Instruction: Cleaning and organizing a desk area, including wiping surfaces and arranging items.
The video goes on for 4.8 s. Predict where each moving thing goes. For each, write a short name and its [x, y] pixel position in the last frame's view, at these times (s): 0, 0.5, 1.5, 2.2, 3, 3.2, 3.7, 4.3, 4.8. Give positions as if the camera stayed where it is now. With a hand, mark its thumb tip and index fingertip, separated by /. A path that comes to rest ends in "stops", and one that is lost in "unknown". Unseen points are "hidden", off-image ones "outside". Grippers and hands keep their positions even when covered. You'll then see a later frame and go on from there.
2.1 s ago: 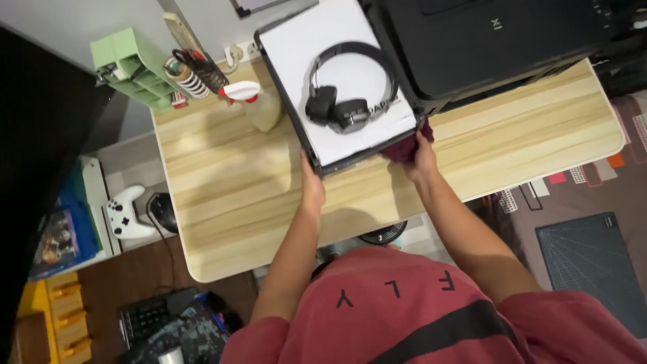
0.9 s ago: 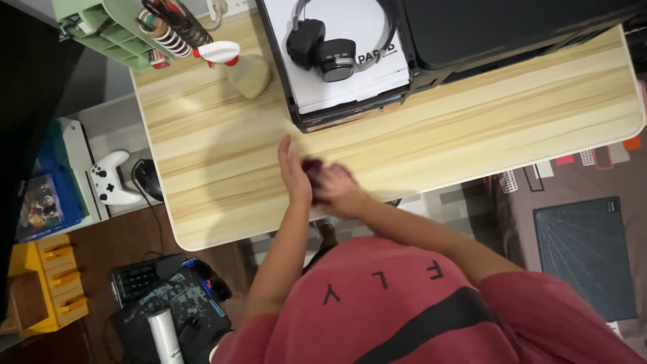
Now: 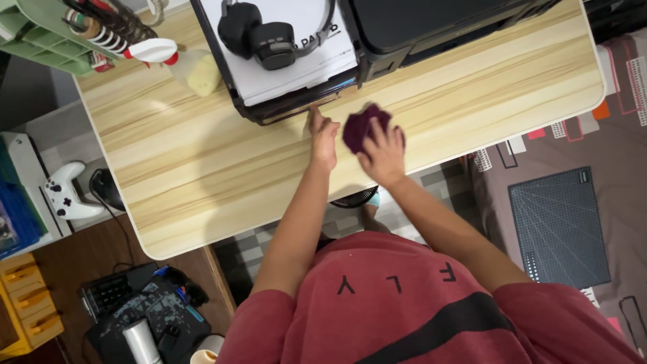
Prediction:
maroon cloth: [366, 128] [407, 103] [528, 54] [260, 154] [217, 173] [202, 172] [191, 171] [192, 124] [192, 124]
white plastic roll: [142, 342] [142, 342] [142, 342] [142, 342] [142, 342] [142, 342] [141, 324] [129, 349] [249, 349]
left hand: [336, 125]/[315, 104] [332, 124]/[316, 105] [362, 152]/[363, 142] [252, 236]/[247, 227] [225, 276]/[218, 270] [219, 268]/[207, 264] [154, 316]/[130, 323] [175, 326]/[155, 344] [280, 340]/[258, 350]
right hand: [358, 158]/[362, 139] [393, 132]/[401, 113] [510, 60]/[532, 46] [260, 188]/[251, 171] [215, 207]/[197, 197] [201, 202]/[178, 192] [188, 198]/[159, 186] [213, 296]/[190, 298] [223, 344]/[189, 358]

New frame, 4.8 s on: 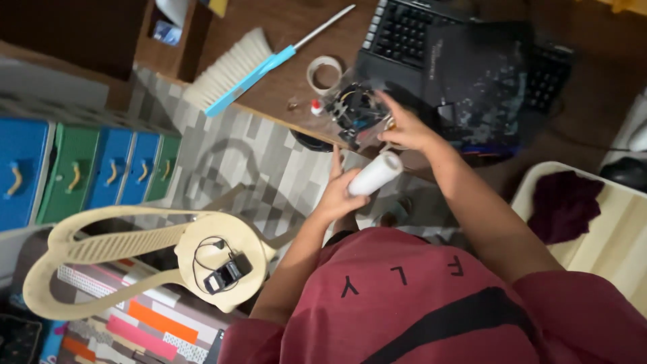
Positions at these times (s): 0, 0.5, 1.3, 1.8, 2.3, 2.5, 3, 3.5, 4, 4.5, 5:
white plastic roll: [375, 175] [378, 168] [463, 167] outside outside outside outside stops
clear plastic box of cables: [354, 109] [354, 114] [547, 103] outside outside outside outside outside outside outside outside
left hand: [366, 199]/[364, 172] [369, 190]/[372, 161] [453, 195]/[471, 158] outside outside outside outside outside outside outside outside
right hand: [381, 139]/[377, 94] [380, 107]/[377, 94] [594, 127]/[577, 110] outside outside outside outside outside outside outside outside

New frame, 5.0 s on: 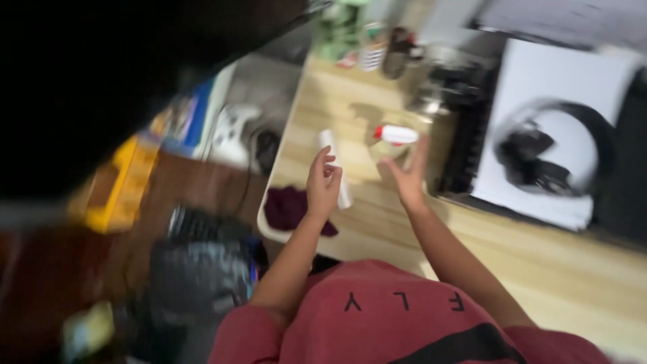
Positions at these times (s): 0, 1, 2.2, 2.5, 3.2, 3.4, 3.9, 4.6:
small black adapter with cable: hidden hidden [308, 214] [331, 178] [363, 190] [363, 199] [375, 158] [435, 71]
left hand: [339, 170]/[328, 148] outside [291, 269]/[287, 247] [332, 244]/[314, 213] [367, 229]/[363, 205] [360, 242]/[358, 219] [379, 174]/[379, 142] [447, 82]/[450, 48]
right hand: [385, 159]/[423, 135] [222, 346]/[216, 343] [286, 226]/[282, 175] [319, 208]/[308, 194] [374, 224]/[385, 216] [388, 206]/[391, 204] [400, 219]/[395, 214] [454, 90]/[445, 82]

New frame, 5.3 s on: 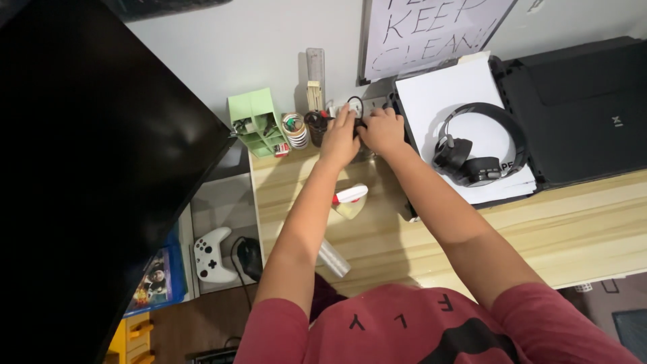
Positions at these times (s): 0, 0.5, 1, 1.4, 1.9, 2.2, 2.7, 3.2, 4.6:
black headphones: [479, 146] [479, 146] [479, 146] [494, 148] [495, 122] [526, 103] [545, 112] [620, 111] outside
small black adapter with cable: [358, 122] [361, 121] [371, 126] stops
paper stack with bond paper label: [465, 131] [465, 131] [465, 131] [465, 131] [465, 131] [465, 131] [471, 139] [488, 156] [526, 181]
left hand: [357, 138]/[351, 109] [355, 137]/[357, 119] [377, 156]/[375, 137] [471, 176]/[493, 133] [506, 176]/[505, 138] [503, 191]/[494, 160] [505, 211]/[504, 172] [502, 229]/[519, 191] [477, 114]/[468, 100]
right hand: [360, 129]/[366, 123] [362, 137]/[364, 131] [406, 182]/[405, 170] [485, 192]/[531, 157] [523, 161]/[544, 132] [544, 144]/[574, 117] [557, 153]/[584, 128] [587, 144]/[629, 129] [504, 194]/[517, 162]

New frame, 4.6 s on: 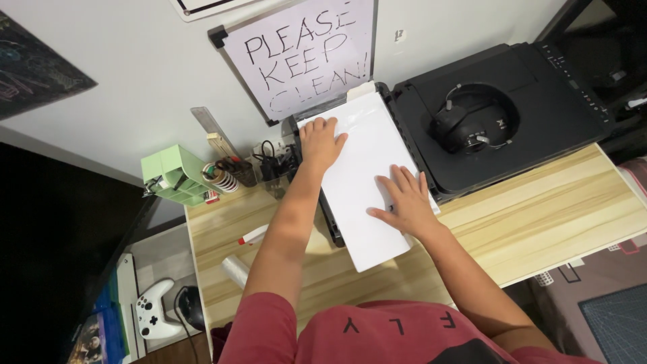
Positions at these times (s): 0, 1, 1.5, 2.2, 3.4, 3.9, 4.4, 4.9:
paper stack with bond paper label: [382, 197] [395, 223] [463, 266] [420, 247] stops
stack of blank white sheets: [349, 131] [349, 131] [349, 131] [349, 131] [389, 196] [393, 209] [430, 235] [444, 238]
left hand: [346, 137]/[337, 125] [384, 174]/[381, 147] [413, 240]/[419, 219] [376, 222]/[364, 181] [354, 150]/[333, 131] [355, 172]/[338, 158] [381, 245]/[376, 222] [382, 252]/[381, 233]
right hand: [371, 212]/[379, 178] [428, 185]/[436, 173] [496, 283]/[510, 278] [404, 217]/[415, 194] [425, 227]/[417, 219] [426, 237]/[423, 226] [446, 243]/[444, 233] [464, 239]/[471, 222]

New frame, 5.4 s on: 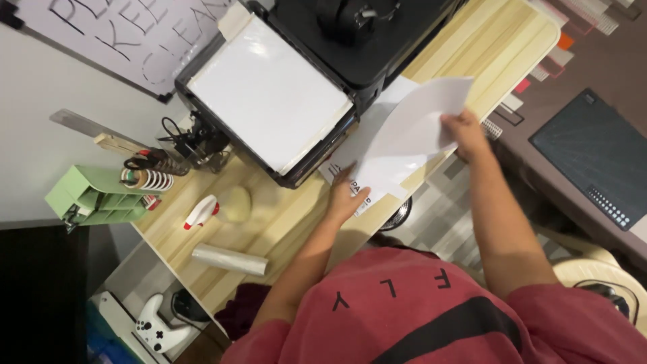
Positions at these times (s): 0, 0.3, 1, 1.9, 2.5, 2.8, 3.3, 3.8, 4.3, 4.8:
paper stack with bond paper label: [362, 174] [362, 174] [362, 174] [362, 174] [362, 174] [362, 174] [362, 174] [362, 174] [423, 174] [442, 172]
stack of blank white sheets: [420, 123] [427, 112] [419, 132] [404, 138] [404, 138] [404, 138] [404, 138] [420, 122] [446, 147] [412, 157]
single white scrap sheet: [386, 177] [382, 175] [372, 202] [365, 241] [391, 241] [416, 242] [385, 189] [385, 189] hidden hidden
left hand: [368, 188]/[354, 168] [384, 192]/[368, 160] [329, 202]/[337, 196] [379, 266]/[369, 244] [390, 235]/[372, 230] [407, 246]/[407, 243] [379, 252]/[371, 242] [373, 193]/[352, 175] [392, 216]/[369, 200] [372, 198]/[357, 198]
right hand: [443, 118]/[442, 112] [474, 113]/[474, 101] [463, 130]/[470, 118] [369, 240]/[360, 230] [399, 243]/[389, 235] [417, 235]/[416, 229] [399, 183]/[410, 175] [477, 121]/[470, 118] [487, 138]/[480, 125] [447, 147]/[450, 135]

